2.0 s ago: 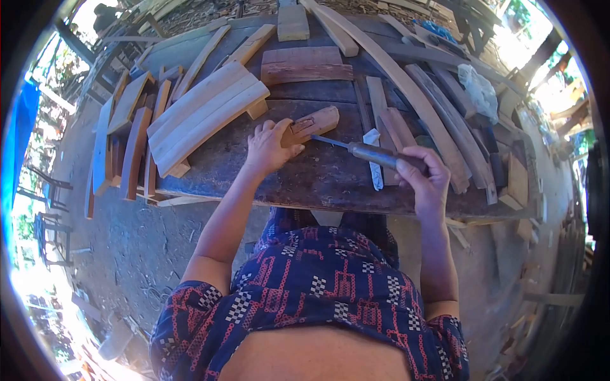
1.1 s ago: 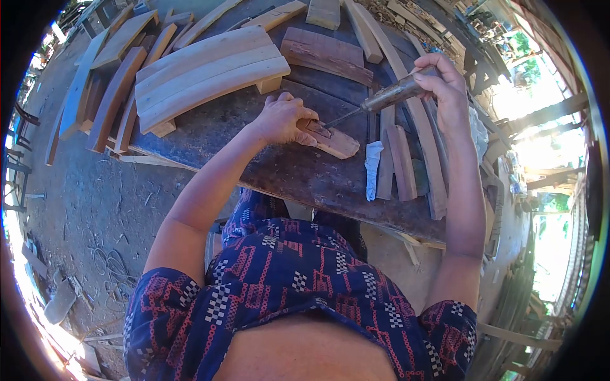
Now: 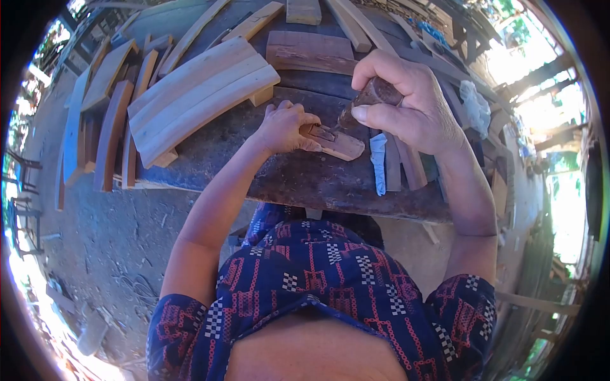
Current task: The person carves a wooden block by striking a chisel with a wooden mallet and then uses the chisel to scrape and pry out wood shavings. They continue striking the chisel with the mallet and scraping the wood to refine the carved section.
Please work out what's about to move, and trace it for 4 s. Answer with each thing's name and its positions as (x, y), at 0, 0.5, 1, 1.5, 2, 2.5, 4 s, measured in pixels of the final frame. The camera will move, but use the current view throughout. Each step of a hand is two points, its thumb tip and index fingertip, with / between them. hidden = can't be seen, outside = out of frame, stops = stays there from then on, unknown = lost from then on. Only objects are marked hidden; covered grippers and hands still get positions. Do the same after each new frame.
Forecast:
wooden-handled chisel: (360, 108) (391, 107) (396, 119) (398, 123) (383, 106) (374, 102) (376, 83)
left hand: (317, 153)/(315, 123) (323, 152)/(322, 123) (323, 151)/(320, 124) (318, 151)/(317, 123) (318, 152)/(316, 124) (392, 100)/(382, 70) (391, 102)/(381, 95)
right hand: (365, 108)/(369, 86) (381, 121)/(382, 101) (418, 102)/(421, 97) (417, 108)/(419, 102) (387, 74)/(392, 68) (375, 70)/(376, 58) (565, 139)/(556, 108)

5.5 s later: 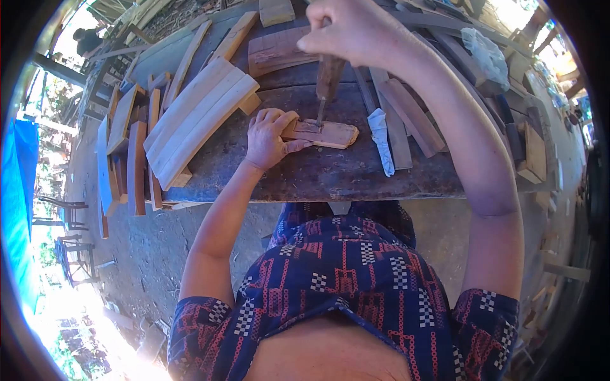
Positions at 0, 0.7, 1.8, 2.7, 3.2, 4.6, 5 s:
wooden-handled chisel: (328, 78) (385, 111) (346, 80) (346, 78) (338, 78) (368, 59) (373, 64)
small wooden block with carved mortise: (315, 132) (313, 126) (313, 120) (313, 117) (315, 117) (315, 133) (315, 133)
left hand: (310, 145)/(294, 115) (309, 140)/(291, 114) (334, 150)/(300, 124) (335, 144)/(301, 121) (339, 145)/(306, 126) (393, 80)/(379, 70) (391, 84)/(382, 75)
right hand: (310, 39)/(329, 36) (419, 95)/(421, 103) (359, 24)/(373, 39) (358, 19)/(374, 38) (336, 28)/(368, 44) unknown

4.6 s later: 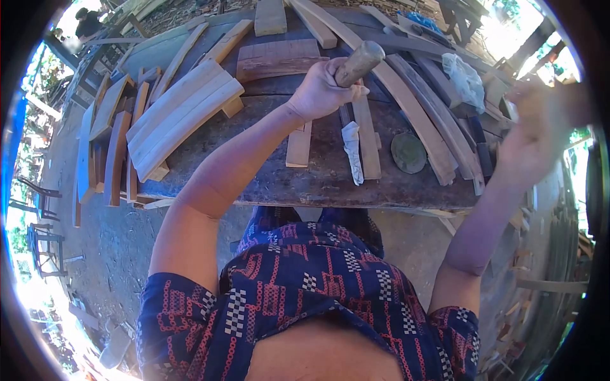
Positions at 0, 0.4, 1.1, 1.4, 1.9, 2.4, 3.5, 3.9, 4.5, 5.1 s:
wooden-handled chisel: (349, 72) (353, 77) (341, 71) (340, 72) (344, 82) (328, 89) hidden hidden (294, 121) (311, 120)
small wooden block with carved mortise: (300, 136) (300, 136) (300, 136) (300, 136) (300, 136) (300, 136) (290, 128) (290, 137) (292, 113) (293, 114)
reddish wooden bar mallet: (564, 105) (557, 89) (403, 76) (399, 110) (393, 124) stops
left hand: (369, 92)/(358, 83) (367, 96)/(359, 87) (356, 93)/(351, 81) (356, 95)/(351, 77) (354, 101)/(354, 84) (349, 101)/(343, 91) (290, 148)/(280, 115) (292, 149)/(286, 126) (290, 144)/(285, 114) (289, 146)/(283, 111)
right hand: (546, 111)/(528, 94) (532, 99)/(520, 91) (396, 129)/(412, 103) (395, 145)/(412, 135) (393, 138)/(409, 113) (317, 74)/(334, 68) (233, 64)/(244, 56) (263, 92)/(277, 82) (291, 139)/(307, 134) (313, 132)/(329, 128)

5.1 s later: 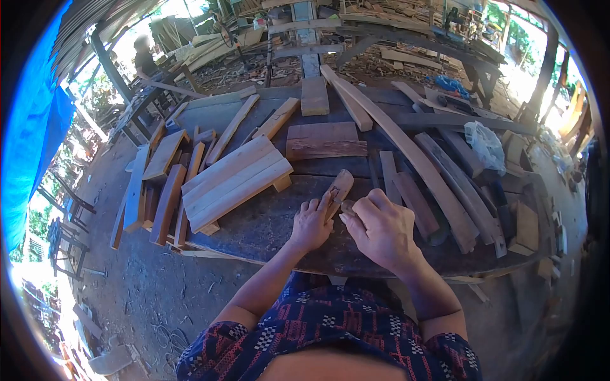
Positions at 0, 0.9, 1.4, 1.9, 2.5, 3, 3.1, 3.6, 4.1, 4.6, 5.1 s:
wooden-handled chisel: (348, 208) (369, 237) (363, 233) (339, 202) (364, 235) (370, 241) (369, 241) (368, 238) (371, 237) (382, 231) (372, 187)
small wooden block with carved mortise: (334, 195) (320, 198) (320, 198) (320, 198) (320, 198) (331, 194) (329, 194) (330, 193) (330, 196) (327, 196) (319, 199)
left hand: (330, 223)/(326, 192) (313, 213)/(310, 210) (291, 375)/(448, 320) outside (456, 343)/(455, 317) (336, 235)/(328, 199) (332, 236)/(321, 201) (325, 222)/(315, 194) (319, 213)/(317, 190) (320, 212)/(319, 193) (319, 213)/(317, 197)
right hand: (349, 217)/(361, 214) (379, 264)/(389, 246) (376, 266)/(387, 246) (376, 266)/(386, 247) (376, 266)/(383, 249) (377, 265)/(385, 248) (376, 265)/(385, 248) (376, 266)/(384, 246) (385, 260)/(387, 245) (410, 244)/(410, 237) (385, 165)/(398, 166)

